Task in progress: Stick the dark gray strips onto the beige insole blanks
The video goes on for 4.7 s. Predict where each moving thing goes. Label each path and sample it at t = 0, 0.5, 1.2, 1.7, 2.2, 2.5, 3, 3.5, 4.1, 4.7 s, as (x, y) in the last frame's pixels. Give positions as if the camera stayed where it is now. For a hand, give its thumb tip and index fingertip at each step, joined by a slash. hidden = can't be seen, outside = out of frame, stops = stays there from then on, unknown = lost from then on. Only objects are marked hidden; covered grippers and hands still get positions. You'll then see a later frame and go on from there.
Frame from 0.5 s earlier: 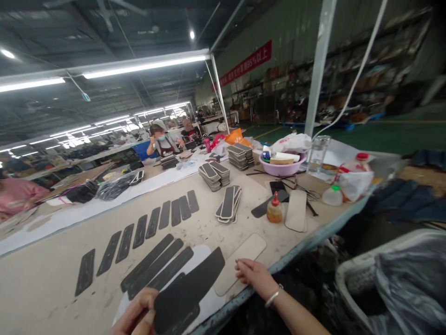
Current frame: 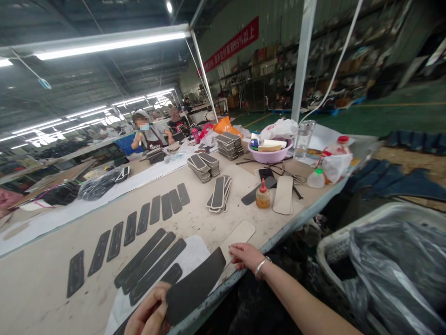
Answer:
dark gray strip: hidden (207, 270) (229, 249) stops
right hand: (228, 250)/(229, 253) (239, 242)/(239, 249) (253, 226)/(254, 234) stops

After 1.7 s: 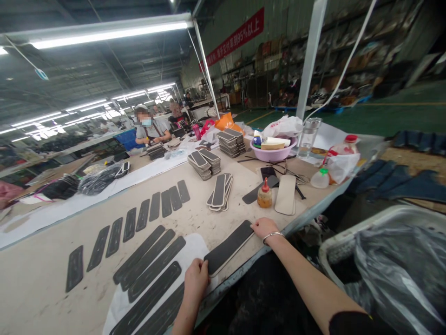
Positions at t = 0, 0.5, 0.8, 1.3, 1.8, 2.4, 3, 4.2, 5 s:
left hand: (206, 261)/(206, 268) (206, 262)/(206, 268) (206, 262)/(206, 267) (205, 265)/(203, 263) (209, 275)/(213, 272) (208, 275)/(214, 276) (208, 276)/(214, 274) (208, 276)/(214, 275) (233, 268)/(228, 251)
right hand: (252, 225)/(256, 231) (252, 225)/(256, 230) (252, 225)/(256, 229) (252, 225)/(256, 231) (252, 225)/(256, 230) (252, 225)/(256, 231) (253, 225)/(255, 230) (243, 244)/(239, 224) (243, 243)/(240, 224)

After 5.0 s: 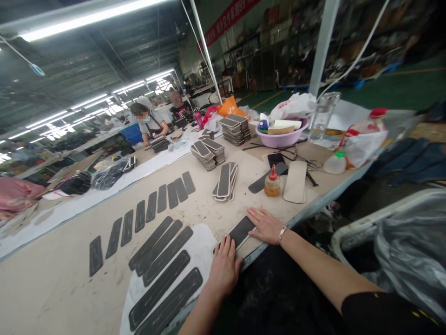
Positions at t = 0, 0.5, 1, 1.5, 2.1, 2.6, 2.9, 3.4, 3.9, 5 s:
dark gray strip: (239, 233) (234, 239) (234, 240) (243, 228) (236, 237) (236, 237) (239, 234) (240, 234) (218, 190) (220, 180)
beige insole blank: (242, 241) (237, 247) (238, 247) (247, 237) (240, 245) (239, 244) (243, 240) (245, 238) (222, 196) (223, 184)
left hand: (239, 257)/(234, 240) (213, 251)/(216, 250) (213, 251)/(215, 251) (249, 247)/(243, 229) (233, 274)/(226, 250) (233, 275)/(225, 249) (233, 273)/(226, 249) (225, 261)/(220, 247) (210, 188)/(213, 192) (248, 244)/(250, 240)
right hand: (249, 233)/(246, 213) (250, 233)/(246, 213) (250, 234)/(246, 213) (250, 234)/(246, 213) (248, 233)/(245, 213) (243, 240)/(238, 221) (255, 225)/(254, 207) (259, 220)/(257, 208) (259, 218)/(259, 208) (271, 209)/(268, 204)

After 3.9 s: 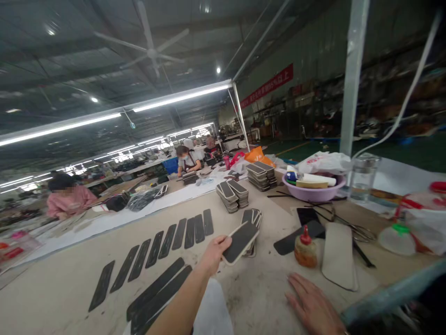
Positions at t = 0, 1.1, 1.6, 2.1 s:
dark gray strip: (240, 241) (242, 227) stops
beige insole blank: (243, 249) (246, 232) stops
left hand: (233, 238)/(235, 244) outside/(277, 333) outside (261, 326)/(269, 331)
right hand: (290, 297)/(289, 280) (308, 288)/(302, 277) (339, 286)/(334, 278) unknown

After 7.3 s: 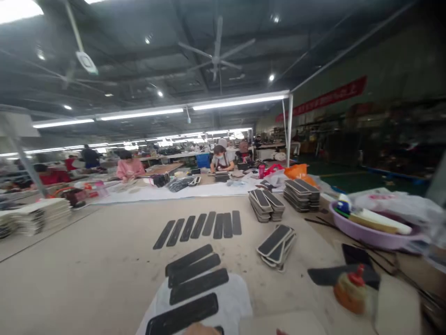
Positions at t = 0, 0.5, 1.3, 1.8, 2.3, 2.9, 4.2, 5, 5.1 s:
beige insole blank: hidden (309, 326) (309, 326) outside outside outside outside stops

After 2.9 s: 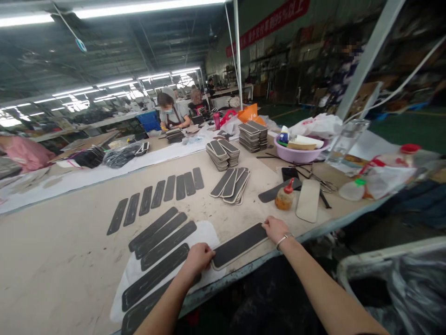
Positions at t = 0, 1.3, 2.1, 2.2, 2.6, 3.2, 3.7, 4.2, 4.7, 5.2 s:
left hand: (213, 252)/(211, 259) (210, 256)/(209, 250) (210, 256)/(210, 251) (210, 256)/(210, 251) (210, 256)/(210, 251) (211, 256)/(210, 251) (211, 256)/(210, 251) (211, 255)/(210, 251) (211, 256)/(210, 250) (237, 256)/(233, 240)
right hand: (264, 224)/(265, 225) (263, 226)/(266, 226) (264, 225)/(265, 225) (263, 225)/(265, 226) (264, 225)/(266, 225) (264, 225)/(264, 223) (265, 221)/(268, 223) (243, 242)/(243, 224) (253, 244)/(250, 224) (256, 242)/(254, 223)

